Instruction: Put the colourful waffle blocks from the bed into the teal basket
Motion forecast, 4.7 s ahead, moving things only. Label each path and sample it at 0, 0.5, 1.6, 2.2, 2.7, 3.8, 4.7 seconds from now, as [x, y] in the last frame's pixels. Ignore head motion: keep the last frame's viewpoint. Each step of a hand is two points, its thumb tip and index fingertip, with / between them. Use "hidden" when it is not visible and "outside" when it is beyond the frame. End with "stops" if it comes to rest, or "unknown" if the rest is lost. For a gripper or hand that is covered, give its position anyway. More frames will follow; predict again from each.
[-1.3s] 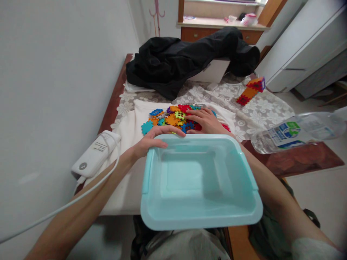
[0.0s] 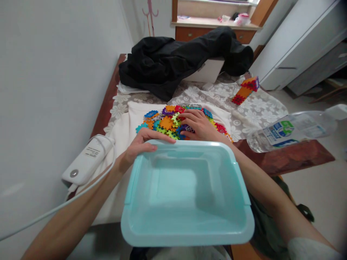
teal plastic basket: [187, 192] [182, 194] [187, 194] [187, 194] [187, 193] [187, 193] [179, 180]
purple block with white window: [188, 129] [190, 130] [201, 160] [189, 198] stops
red window waffle block: hidden hidden hidden [193, 122] [185, 168] stops
left hand: [159, 150]/[173, 142] [159, 148]/[171, 142] [164, 147]/[173, 142] [164, 147]/[173, 142] [163, 146]/[173, 141] [163, 146]/[173, 141] [156, 139]/[164, 134]
right hand: [180, 134]/[178, 126] [181, 131]/[183, 128] [219, 103]/[199, 116] [193, 114]/[195, 116] [185, 127]/[183, 118] [184, 127]/[181, 114] [215, 114]/[196, 123]

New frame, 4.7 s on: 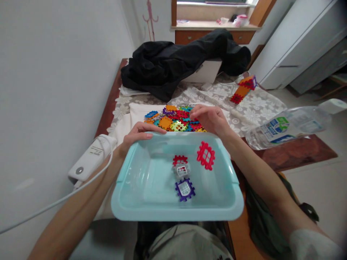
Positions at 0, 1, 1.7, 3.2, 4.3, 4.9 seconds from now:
teal plastic basket: [177, 176] [184, 168] stops
red window waffle block: [206, 155] [198, 161] stops
teal square waffle block: hidden [188, 112] [200, 153] [187, 161] stops
red window waffle block: hidden hidden [186, 146] [167, 152] stops
teal square waffle block: hidden hidden hidden [195, 109] [178, 161] [178, 161]
teal triangular waffle block: hidden hidden hidden hidden [209, 142] [199, 176]
right hand: [209, 112]/[192, 121] [190, 112]/[193, 114] [211, 112]/[203, 124] [199, 103]/[201, 103] [210, 130]/[203, 134] [187, 121]/[185, 123]

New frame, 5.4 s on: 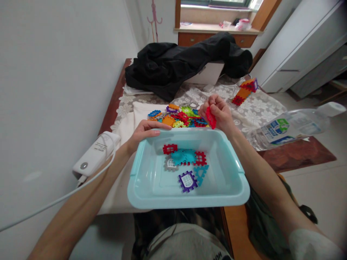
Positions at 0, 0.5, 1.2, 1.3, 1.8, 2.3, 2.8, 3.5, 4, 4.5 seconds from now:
red window waffle block: [210, 117] [171, 158] stops
red window waffle block: hidden hidden [192, 142] [190, 162] stops
lime green window waffle block: hidden hidden hidden hidden hidden [196, 114] [160, 176] stops
red window waffle block: hidden hidden hidden hidden hidden hidden hidden [193, 111] [193, 170] [193, 170]
right hand: [211, 106]/[208, 107] [189, 122]/[188, 121] [204, 110]/[192, 119] [190, 117]/[187, 113] [191, 120]/[188, 114] [197, 106]/[197, 106] [191, 112]/[191, 112] [199, 105]/[199, 111] [185, 124]/[183, 116] [192, 117]/[192, 116]

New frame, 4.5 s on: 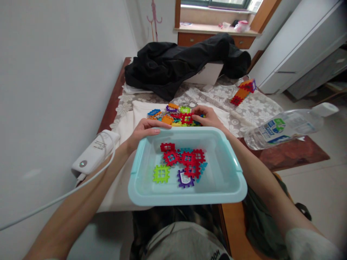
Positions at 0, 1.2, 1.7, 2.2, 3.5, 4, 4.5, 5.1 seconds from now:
red window waffle block: [187, 118] [188, 179] stops
lime green window waffle block: hidden [199, 111] [161, 178] stops
right hand: [191, 117]/[191, 116] [199, 108]/[203, 107] [184, 123]/[184, 118] [192, 114]/[191, 116] [206, 120]/[201, 115] [200, 118]/[196, 118] [197, 126]/[197, 118] [197, 125]/[194, 118]

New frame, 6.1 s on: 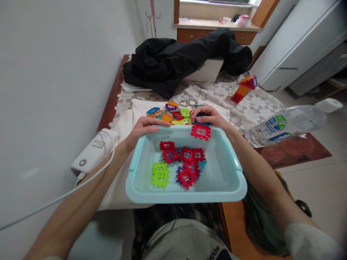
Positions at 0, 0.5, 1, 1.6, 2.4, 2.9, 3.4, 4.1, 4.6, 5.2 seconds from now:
joined blue and red waffle blocks: [201, 126] [202, 127] [206, 116] [202, 132] [200, 151] stops
blue waffle block: hidden hidden hidden hidden hidden hidden hidden [196, 110] [199, 109] [201, 126]
right hand: [195, 121]/[194, 120] [196, 122]/[195, 119] [195, 117]/[195, 114] [197, 127]/[193, 128] [204, 104]/[191, 110] [187, 126]/[184, 122] [188, 120]/[184, 116] [195, 112]/[193, 106] [199, 106]/[197, 104] [202, 120]/[198, 114]

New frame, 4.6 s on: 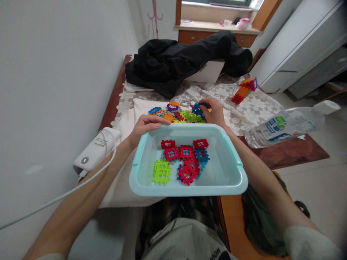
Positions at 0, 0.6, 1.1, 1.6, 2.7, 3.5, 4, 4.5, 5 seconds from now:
blue waffle block: [200, 109] [203, 125] [196, 143] stops
red window waffle block: hidden [188, 116] [188, 116] [191, 117] [199, 108] [201, 159] stops
lime green window waffle block: hidden hidden hidden hidden hidden [207, 143] [211, 151] stops
right hand: [200, 107]/[198, 104] [204, 120]/[200, 114] [193, 110]/[189, 110] [190, 120]/[188, 118] [196, 110]/[193, 104] [210, 104]/[195, 115] [188, 123]/[185, 120] stops

